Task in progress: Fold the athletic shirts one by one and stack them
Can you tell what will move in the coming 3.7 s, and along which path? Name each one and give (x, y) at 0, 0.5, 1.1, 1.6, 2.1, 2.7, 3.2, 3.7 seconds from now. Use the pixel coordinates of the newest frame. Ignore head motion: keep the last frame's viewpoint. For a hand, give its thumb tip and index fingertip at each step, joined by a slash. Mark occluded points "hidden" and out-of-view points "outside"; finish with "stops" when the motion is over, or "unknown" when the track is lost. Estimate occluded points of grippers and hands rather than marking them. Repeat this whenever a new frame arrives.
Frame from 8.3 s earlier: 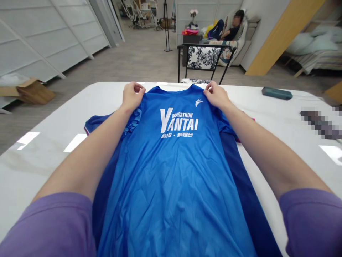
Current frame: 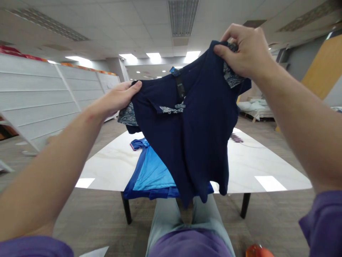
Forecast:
bright blue Yantai Marathon T-shirt: (155, 170) (155, 170) (155, 170) (155, 170) (155, 170) (155, 170) (155, 157) (144, 160)
navy T-shirt with patterned shoulders: (190, 132) (174, 143) (167, 149) (169, 152) (168, 148) (170, 158) (152, 158) (140, 150)
royal blue collared polo shirt: (134, 178) (134, 178) (134, 178) (134, 178) (134, 178) (134, 178) (174, 151) (159, 156)
light blue shirt with pink patterned sleeves: hidden hidden (202, 140) (202, 140) (202, 140) (202, 140) (187, 139) (174, 136)

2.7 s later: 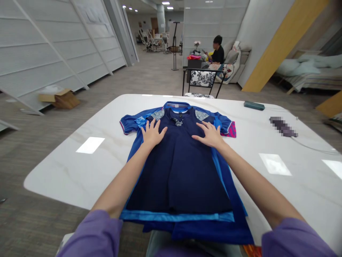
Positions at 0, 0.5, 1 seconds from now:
bright blue Yantai Marathon T-shirt: (176, 217) (152, 192) (134, 172)
navy T-shirt with patterned shoulders: (177, 158) (152, 147) (135, 132)
royal blue collared polo shirt: (227, 175) (179, 142) (159, 135)
light blue shirt with pink patterned sleeves: (232, 130) (205, 122) (185, 115)
left hand: (165, 130)/(159, 124) (144, 119)/(139, 115) (129, 110)/(122, 106)
right hand: (194, 137)/(198, 126) (166, 122)/(173, 115) (147, 110)/(154, 104)

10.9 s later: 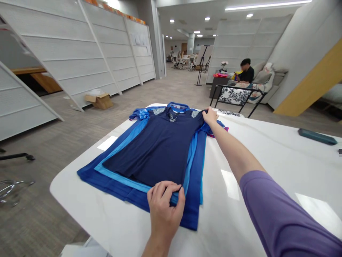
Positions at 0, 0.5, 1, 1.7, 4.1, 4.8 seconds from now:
navy T-shirt with patterned shoulders: (158, 146) (181, 166) outside (288, 230) outside outside
left hand: (179, 189)/(182, 190) (232, 248)/(243, 248) unknown
right hand: (205, 112)/(205, 111) (227, 118)/(226, 117) outside (298, 168)/(296, 159) outside outside

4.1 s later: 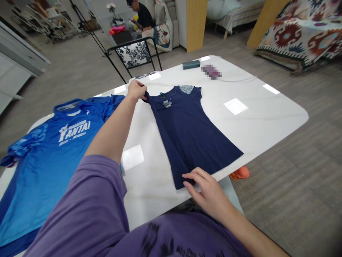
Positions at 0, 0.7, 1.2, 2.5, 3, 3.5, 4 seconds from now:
navy T-shirt with patterned shoulders: (187, 136) (191, 133) (192, 130) (187, 135) (183, 134) (183, 134) (186, 150)
right hand: (187, 183)/(182, 178) (197, 173)/(193, 165) (207, 170)/(206, 158) (212, 166)/(203, 166) (201, 166)/(194, 151) (215, 183)/(208, 164) (228, 190)/(216, 190)

